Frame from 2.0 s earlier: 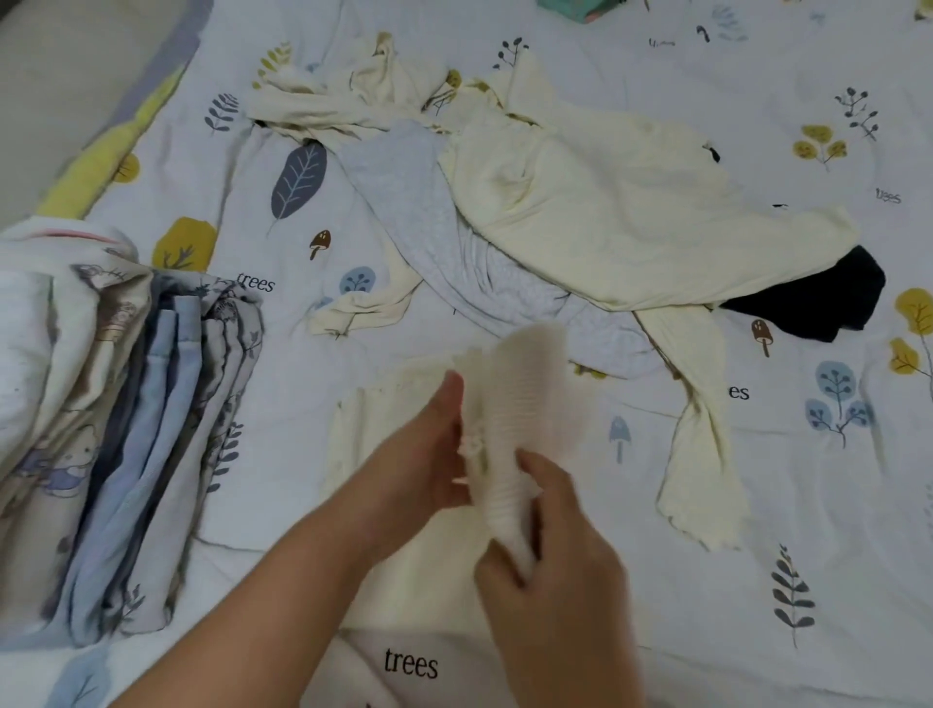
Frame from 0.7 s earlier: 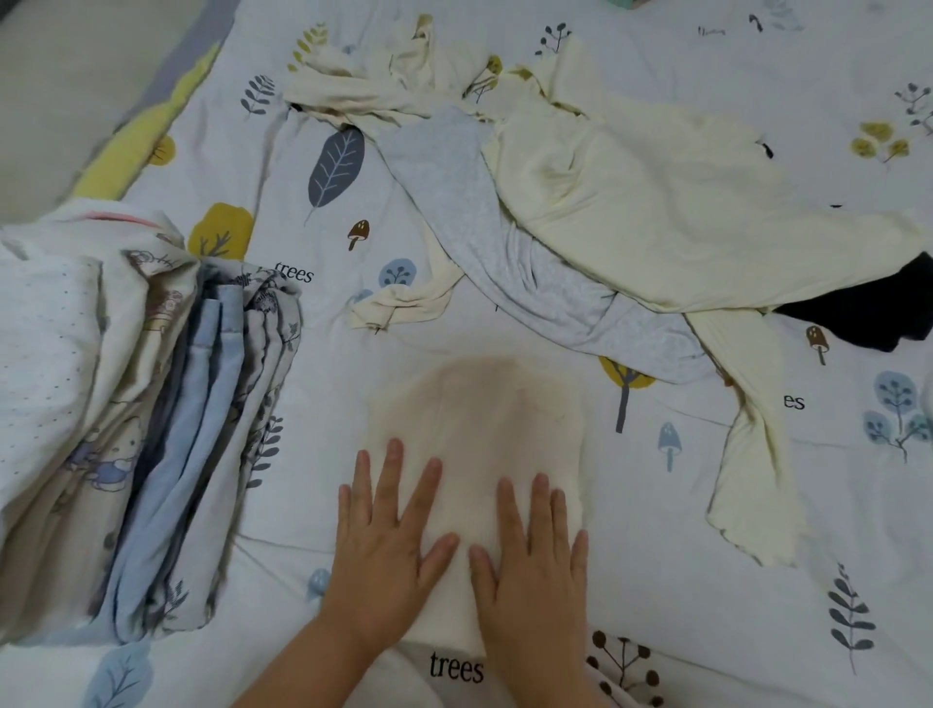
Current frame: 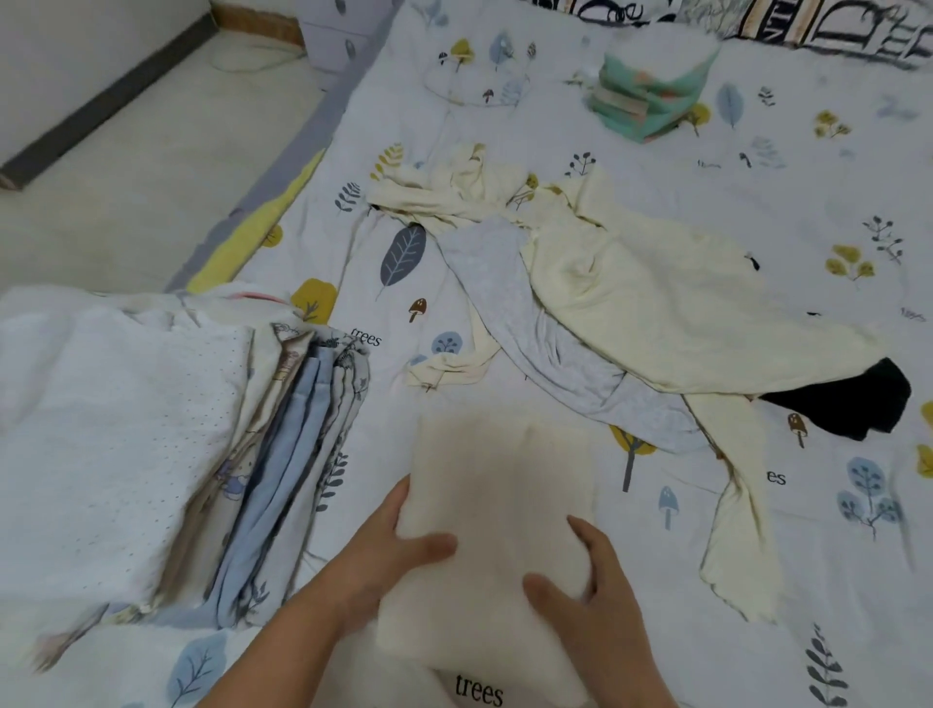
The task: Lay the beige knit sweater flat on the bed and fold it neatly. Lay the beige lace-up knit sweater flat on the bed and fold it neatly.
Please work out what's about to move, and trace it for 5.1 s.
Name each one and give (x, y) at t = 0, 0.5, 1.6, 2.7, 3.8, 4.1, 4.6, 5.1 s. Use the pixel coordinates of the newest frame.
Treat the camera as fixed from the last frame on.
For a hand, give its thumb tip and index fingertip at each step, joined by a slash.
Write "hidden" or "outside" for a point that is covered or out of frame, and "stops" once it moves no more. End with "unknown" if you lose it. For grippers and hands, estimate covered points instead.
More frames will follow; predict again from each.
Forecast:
beige lace-up knit sweater: (671, 307) (671, 307) (671, 307) (671, 307) (654, 315) (658, 320) (744, 289) (924, 8)
left hand: (462, 548)/(445, 479) (166, 379)/(116, 236) outside (242, 382)/(258, 379) (628, 365)/(642, 324) (666, 342)/(659, 332) (720, 94)/(723, 117) unknown
right hand: (522, 584)/(557, 517) (330, 459)/(391, 330) (66, 532)/(161, 422) (367, 478)/(359, 454) (664, 382)/(679, 337) (713, 359)/(705, 354) outside unknown

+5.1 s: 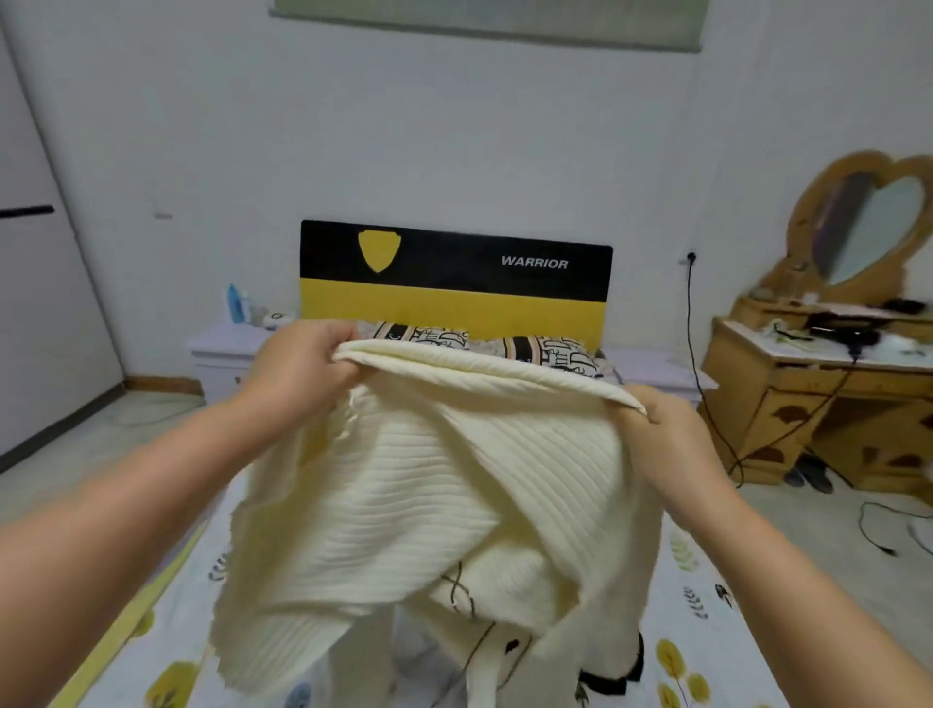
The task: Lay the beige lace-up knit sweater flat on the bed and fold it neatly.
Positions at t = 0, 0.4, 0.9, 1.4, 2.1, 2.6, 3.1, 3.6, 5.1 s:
beige lace-up knit sweater: (445, 526) (503, 573) (449, 496) (453, 577) (442, 605) (448, 693) outside outside outside
left hand: (373, 358)/(368, 367) (552, 496)/(496, 360) (389, 283)/(391, 259) (447, 398)/(439, 296) (204, 387)/(209, 385) (245, 488)/(264, 465) (264, 607)/(258, 605) (233, 493)/(260, 528) outside
right hand: (611, 390)/(597, 425) (482, 327)/(489, 338) (568, 477)/(563, 475) (436, 262)/(440, 276) (646, 556)/(657, 604) (737, 622)/(685, 587) (836, 617)/(784, 610) (823, 533)/(816, 549) outside

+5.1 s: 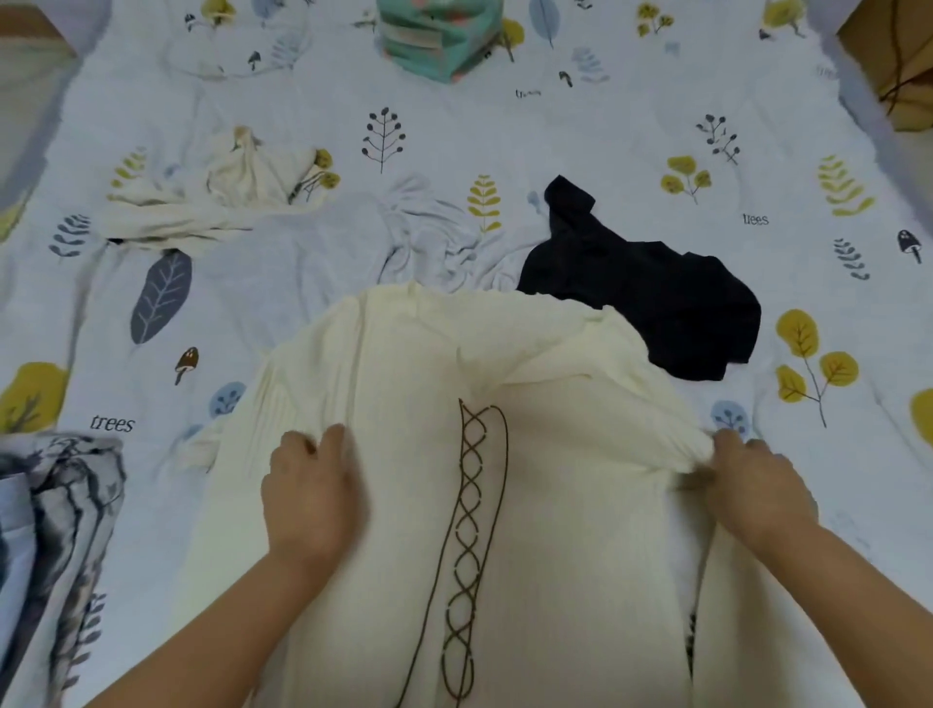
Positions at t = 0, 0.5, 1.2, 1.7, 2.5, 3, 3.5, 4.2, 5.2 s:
beige lace-up knit sweater: (474, 518) (475, 500) (471, 505) (476, 499) (479, 494) (472, 530) (473, 549) (483, 545) (483, 527)
left hand: (332, 487)/(334, 441) (445, 348)/(444, 330) (401, 391)/(405, 383) (397, 313)/(379, 305) (391, 319)/(383, 277) (330, 418)/(322, 377) (196, 578)/(168, 609) (310, 447)/(331, 442) (355, 350)/(355, 346)
right hand: (722, 476)/(724, 445) (549, 409)/(549, 373) (536, 374)/(534, 371) (614, 349)/(645, 348) (605, 346)/(649, 291) (538, 447)/(556, 395) (411, 612)/(427, 542) (536, 595)/(548, 583) (615, 645)/(597, 619)

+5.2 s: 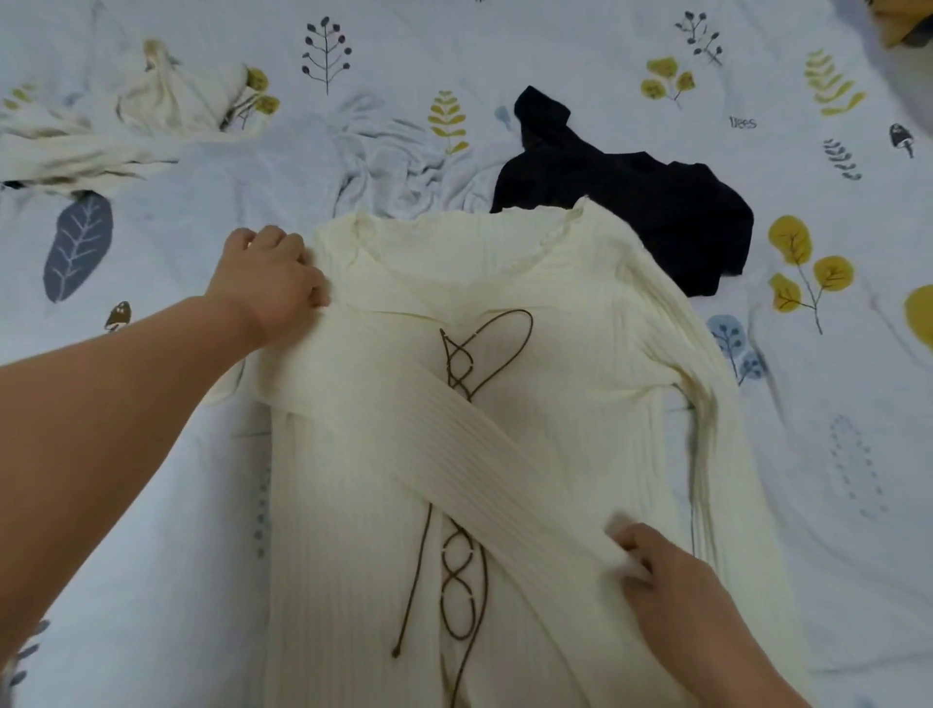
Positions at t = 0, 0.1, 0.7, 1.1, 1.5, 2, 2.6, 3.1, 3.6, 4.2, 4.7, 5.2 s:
beige lace-up knit sweater: (474, 467) (477, 472) (486, 488) (475, 515) (477, 530) (470, 526) (474, 537) (468, 518) (467, 496) (465, 491) (455, 498) (463, 534)
left hand: (313, 289)/(314, 286) (306, 270)/(298, 250) (312, 613)/(261, 588) (218, 687)/outside outside/(448, 677) (702, 653)/(678, 593) (466, 615)/(482, 598) (355, 619)/(388, 589) (317, 659)/(341, 649) (316, 613)/(305, 639) (377, 589)/(366, 532) outside/(306, 603)
right hand: (622, 571)/(601, 547) (626, 576)/(612, 532) outside/(472, 670) outside outside/(567, 628) (772, 616)/(771, 632) (530, 604)/(499, 571) outside/(395, 694) (614, 313)/(602, 312) (583, 303)/(610, 283) (501, 517)/(502, 438) (725, 620)/(613, 548)

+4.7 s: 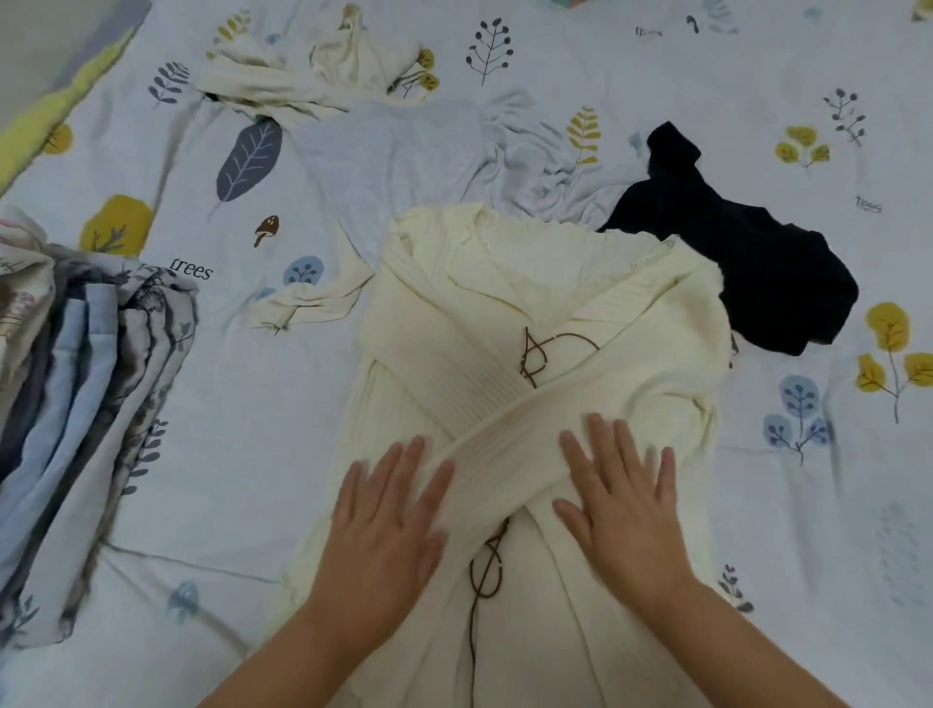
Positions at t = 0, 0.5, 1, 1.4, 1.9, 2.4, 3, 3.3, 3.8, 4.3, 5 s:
beige lace-up knit sweater: (518, 460) (515, 494) (517, 503) (549, 422) (544, 339) (543, 332) (503, 491) (497, 492) (501, 472) (505, 469) (473, 467)
left hand: (438, 511)/(432, 465) (249, 577)/(363, 510) (296, 569)/(371, 562) (391, 375)/(410, 393) (399, 275)/(401, 263) (408, 305)/(347, 283) (321, 446)/(321, 447) (347, 375)/(323, 385) (524, 532)/(507, 466) (436, 478)/(420, 411) (304, 446)/(326, 407)
right hand: (553, 489)/(569, 423) (736, 648)/(650, 548) (719, 672)/(660, 612) (740, 460)/(715, 458) (712, 352)/(711, 349) (696, 349)/(719, 363) (687, 505)/(701, 507) (669, 447)/(688, 458) (530, 526)/(554, 474) (630, 522)/(668, 475) (587, 509)/(599, 477)

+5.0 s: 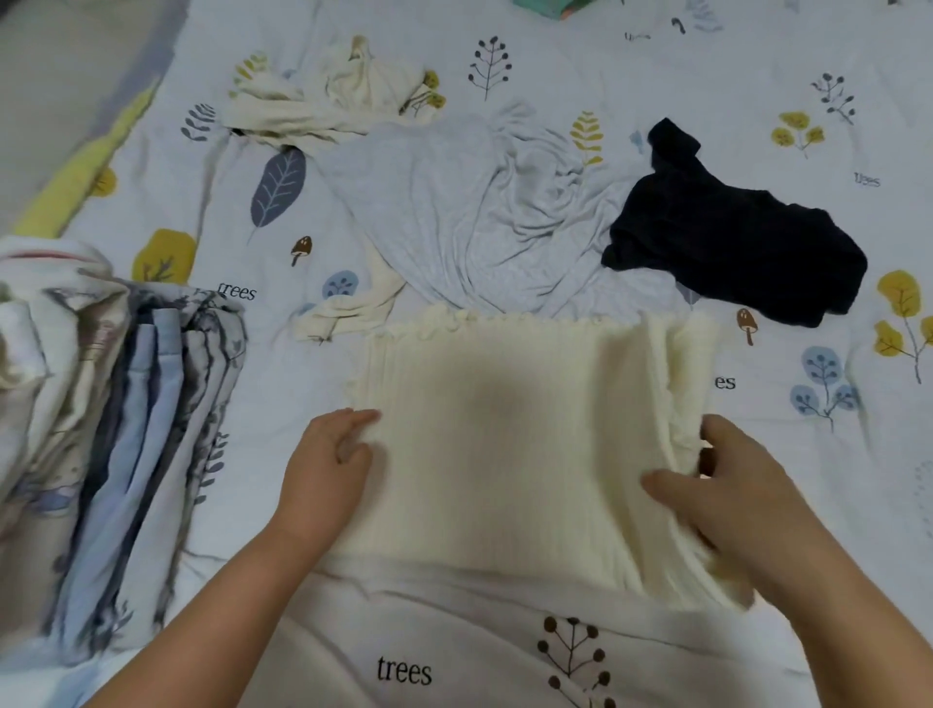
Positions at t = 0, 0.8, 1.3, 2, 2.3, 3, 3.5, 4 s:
beige lace-up knit sweater: (525, 450) (445, 427) (417, 421) (425, 427) (426, 436) hidden outside outside
left hand: (361, 445)/(376, 407) (434, 420)/(391, 430) (352, 397)/(316, 381) (375, 428)/(317, 385) (394, 461)/(347, 400) unknown
right hand: (638, 477)/(647, 447) (464, 466)/(447, 419) (423, 482)/(472, 425) (489, 447)/(534, 400) (470, 456)/(505, 413) outside outside outside

